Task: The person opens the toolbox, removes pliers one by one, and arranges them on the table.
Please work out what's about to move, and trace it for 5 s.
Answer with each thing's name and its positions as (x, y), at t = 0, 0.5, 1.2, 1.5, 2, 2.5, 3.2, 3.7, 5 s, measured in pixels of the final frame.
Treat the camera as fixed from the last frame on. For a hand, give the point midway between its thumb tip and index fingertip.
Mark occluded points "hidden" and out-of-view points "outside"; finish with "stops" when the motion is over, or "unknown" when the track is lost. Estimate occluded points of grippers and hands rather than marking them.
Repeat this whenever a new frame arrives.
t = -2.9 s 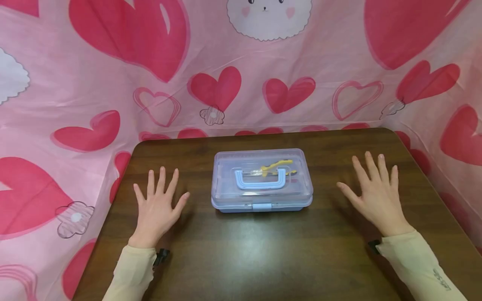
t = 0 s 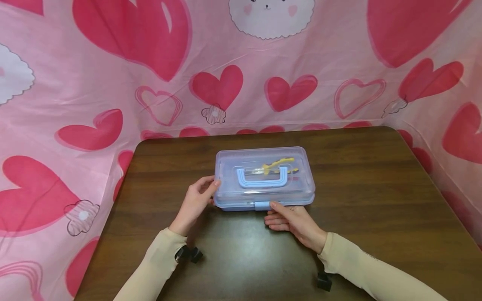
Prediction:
left hand: (218, 181) (219, 181) (218, 181) (218, 181) (218, 181) (216, 183) (218, 194) (217, 194) (208, 157)
right hand: (270, 209) (269, 213) (274, 226) (273, 224) (275, 219) (302, 219) (311, 192) (311, 193) (317, 154)

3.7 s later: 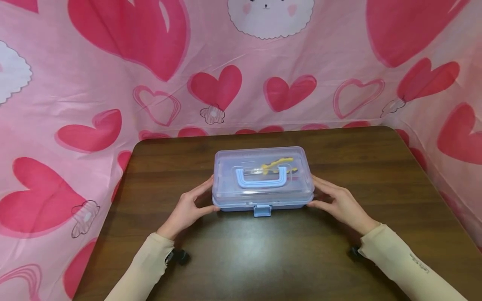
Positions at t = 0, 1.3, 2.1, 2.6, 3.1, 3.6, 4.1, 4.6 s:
blue plastic toolbox with clear lid: (263, 179) (262, 176) (261, 169) (261, 167) (261, 167) (261, 169) stops
left hand: (216, 195) (207, 157) (207, 132) (209, 137) (215, 144) (217, 149) (217, 151) (214, 161)
right hand: (310, 193) (316, 154) (315, 127) (308, 127) (303, 127) (299, 130) (298, 133) (303, 130)

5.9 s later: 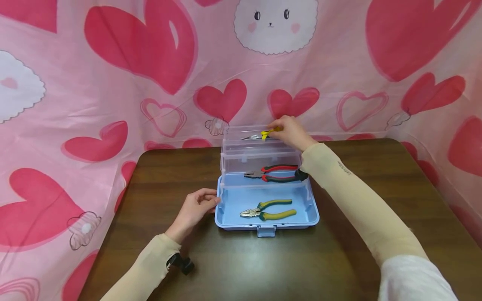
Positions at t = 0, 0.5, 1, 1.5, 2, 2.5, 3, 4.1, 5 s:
yellow needle-nose pliers: (267, 135) (268, 135) (268, 134) (268, 134) (267, 128) (273, 123) (298, 133) (376, 175) (396, 188)
right hand: (269, 131) (268, 132) (267, 133) (266, 135) (266, 130) (274, 123) (300, 134) (384, 177) (410, 193)

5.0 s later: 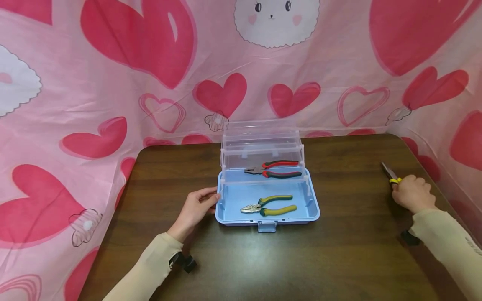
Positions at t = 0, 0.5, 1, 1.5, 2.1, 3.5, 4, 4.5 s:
right hand: (410, 188) (408, 185) (405, 180) (372, 162) (323, 159) (271, 174) (269, 173) (275, 162)

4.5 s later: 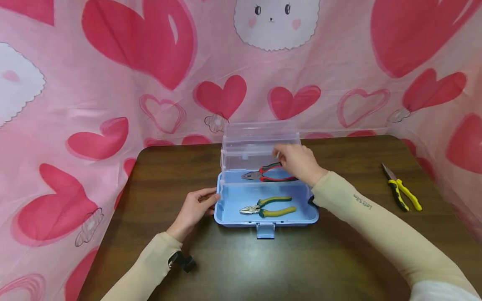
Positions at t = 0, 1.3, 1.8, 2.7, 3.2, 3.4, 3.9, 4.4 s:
red and black pliers: (268, 174) (270, 171) (273, 163) (339, 169) (366, 182) (370, 184) stops
right hand: (274, 163) (268, 175) (272, 165) (343, 170) (369, 182) (375, 188) (377, 193) (377, 192)

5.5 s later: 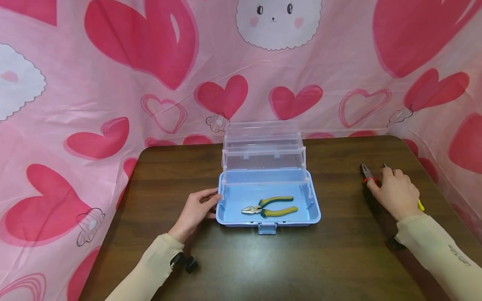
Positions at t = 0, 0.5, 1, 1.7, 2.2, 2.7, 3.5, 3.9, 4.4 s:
right hand: (379, 179) (360, 173) (329, 179) (282, 204) (271, 210) (270, 213) (269, 213) (269, 214) (276, 210)

